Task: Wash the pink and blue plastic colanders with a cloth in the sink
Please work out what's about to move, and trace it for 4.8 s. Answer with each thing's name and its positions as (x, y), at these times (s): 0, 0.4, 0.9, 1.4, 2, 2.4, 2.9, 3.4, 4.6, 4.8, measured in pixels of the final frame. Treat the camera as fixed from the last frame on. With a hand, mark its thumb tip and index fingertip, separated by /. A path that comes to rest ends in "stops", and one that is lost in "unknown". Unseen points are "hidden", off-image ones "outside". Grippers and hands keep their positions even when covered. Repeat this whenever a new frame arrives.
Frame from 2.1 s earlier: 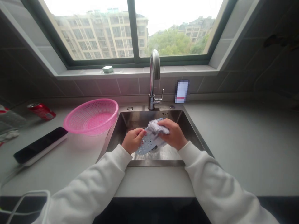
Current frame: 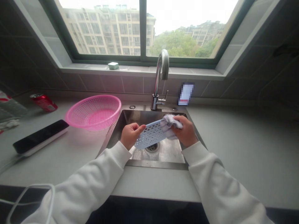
white striped cloth: (171, 124) (179, 122) (170, 125) (175, 124) (164, 129) (161, 129) (159, 133) (165, 128) (154, 137) (173, 123)
left hand: (146, 125)/(138, 134) (142, 124)/(142, 129) (151, 128)/(141, 133) (149, 129)/(140, 135) (148, 128)/(144, 135) (148, 128)/(143, 134) (146, 127)/(141, 133) (147, 127)/(140, 133) (148, 128)/(144, 134) (147, 126)/(148, 129)
right hand: (172, 126)/(170, 121) (180, 121)/(180, 117) (171, 126)/(170, 121) (175, 125)/(175, 121) (166, 130)/(165, 125) (161, 132)/(159, 127) (160, 134)/(158, 129) (165, 130)/(164, 126) (157, 137)/(157, 132) (173, 124)/(174, 120)

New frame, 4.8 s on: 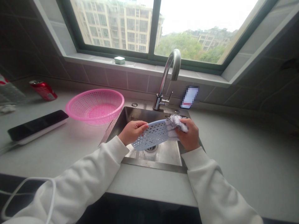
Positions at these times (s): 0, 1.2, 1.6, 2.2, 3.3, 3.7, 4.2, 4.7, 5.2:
blue plastic colander: (152, 134) (148, 137) (147, 138) (151, 133) (149, 132) (150, 132) (147, 135) (146, 129) (150, 128)
white striped cloth: (176, 125) (161, 132) (161, 133) (171, 126) (172, 126) (173, 127) (171, 126) stops
left hand: (149, 126)/(150, 129) (148, 129)/(148, 131) (149, 124)/(142, 132) (152, 124)/(143, 129) (147, 120)/(140, 129) (147, 123)/(140, 129) (139, 121)/(140, 124) (135, 110)/(129, 123) (135, 109)/(131, 123)
right hand: (176, 126)/(177, 122) (163, 134)/(162, 129) (163, 135)/(162, 131) (172, 128)/(172, 124) (172, 128)/(173, 125) (173, 128)/(173, 124) (173, 127)/(174, 123) (172, 127)/(173, 123) (168, 129)/(169, 124)

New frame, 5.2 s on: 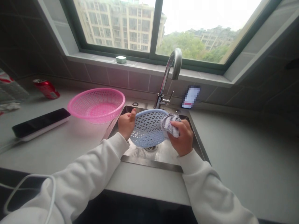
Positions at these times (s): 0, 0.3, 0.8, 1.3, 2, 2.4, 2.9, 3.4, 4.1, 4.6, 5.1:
blue plastic colander: (150, 128) (150, 126) (156, 118) (153, 124) (153, 120) (152, 120) (156, 128) (156, 130) (161, 133) (169, 141) (165, 122)
white striped cloth: (171, 124) (171, 125) (166, 129) (165, 127) (171, 124) (177, 123) (179, 123) (181, 123) (184, 119) (183, 120) hidden
left hand: (135, 109)/(132, 122) (136, 110)/(135, 122) (146, 120)/(145, 123) (145, 120)/(146, 122) (143, 117)/(145, 116) (143, 117)/(145, 117) (148, 122)/(148, 124) (151, 123)/(149, 126) unknown
right hand: (169, 129)/(170, 124) (168, 129)/(168, 124) (168, 131)/(170, 125) (168, 129)/(169, 124) (171, 127)/(172, 122) (177, 125)/(178, 121) (178, 124)/(180, 120) (180, 123)/(182, 120) (182, 123)/(185, 120) (182, 122)/(185, 120) unknown

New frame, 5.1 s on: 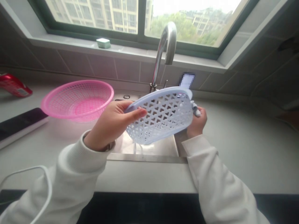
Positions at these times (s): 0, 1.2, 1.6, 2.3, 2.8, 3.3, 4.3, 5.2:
blue plastic colander: (160, 116) (155, 121) (147, 118) (141, 111) (142, 110) (151, 121) (155, 128) (154, 124)
white striped cloth: hidden (174, 114) (171, 117) (150, 129) (176, 115) (184, 116) (179, 113) (177, 116)
left hand: (147, 111)/(143, 114) (155, 127)/(152, 124) (136, 112)/(135, 108) (125, 109)/(128, 104) (118, 104)/(126, 103) (131, 123)/(132, 123) (147, 134)/(140, 137) (145, 132)/(141, 131)

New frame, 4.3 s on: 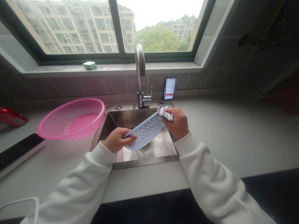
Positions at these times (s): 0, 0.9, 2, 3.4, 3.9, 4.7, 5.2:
blue plastic colander: (145, 131) (144, 127) (141, 132) (142, 118) (154, 120) (158, 128) (157, 122)
white striped cloth: (165, 114) (164, 117) (164, 118) (173, 114) (186, 106) (154, 120) (155, 129)
left hand: (137, 138)/(132, 142) (137, 136)/(133, 137) (131, 123)/(134, 123) (113, 117)/(118, 119) (122, 118)/(138, 118) (150, 144)/(142, 117) (150, 148)/(146, 118)
right hand: (164, 117)/(163, 112) (167, 116)/(167, 112) (164, 116)/(166, 114) (171, 109)/(174, 109) (180, 106)/(181, 106) (154, 115)/(153, 112) (153, 118)/(151, 117)

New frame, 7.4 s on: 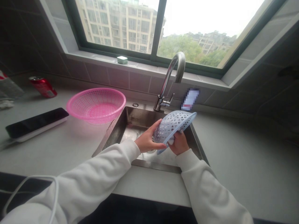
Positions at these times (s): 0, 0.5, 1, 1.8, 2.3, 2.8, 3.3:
blue plastic colander: (173, 129) (174, 131) (174, 131) (175, 130) (173, 134) (174, 131) (173, 135)
right hand: (170, 127)/(171, 122) (170, 129)/(169, 121) (165, 133)/(164, 124) (174, 128)/(171, 122) unknown

